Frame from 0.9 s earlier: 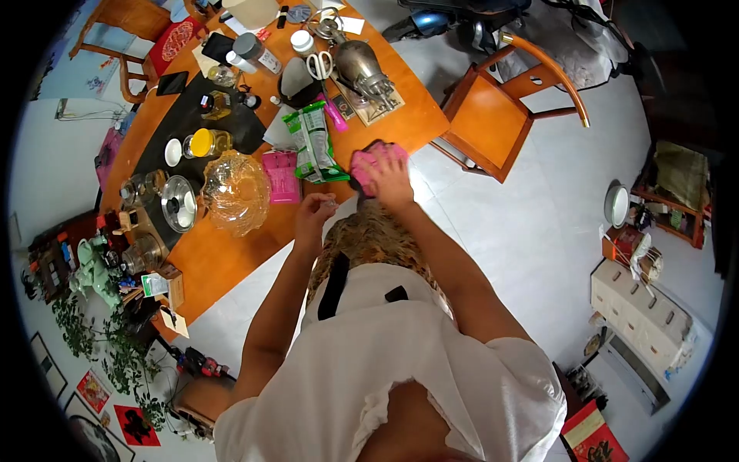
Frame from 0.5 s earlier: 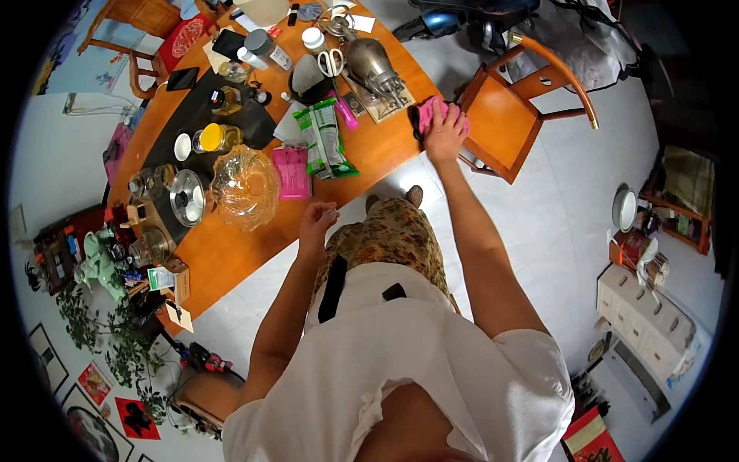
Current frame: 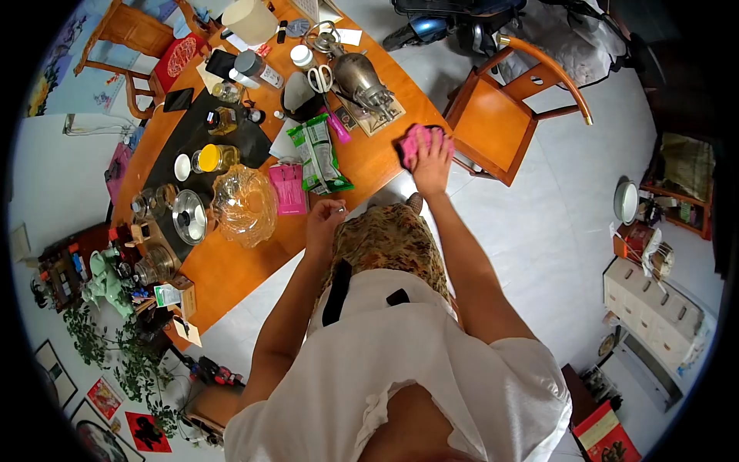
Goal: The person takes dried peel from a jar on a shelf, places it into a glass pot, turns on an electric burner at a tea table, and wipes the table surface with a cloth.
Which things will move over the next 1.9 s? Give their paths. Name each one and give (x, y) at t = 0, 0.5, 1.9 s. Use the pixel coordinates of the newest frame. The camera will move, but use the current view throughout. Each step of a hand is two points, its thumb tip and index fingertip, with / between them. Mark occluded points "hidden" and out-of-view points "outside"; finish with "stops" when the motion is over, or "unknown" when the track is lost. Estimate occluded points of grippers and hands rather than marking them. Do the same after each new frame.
pink and black cleaning cloth: (423, 146) (408, 83) (436, 117)
left hand: (342, 213)/(337, 205) (365, 204)/(362, 196) (373, 151)/(372, 148)
right hand: (412, 154)/(419, 129) (406, 90)/(410, 67) (436, 122)/(440, 96)

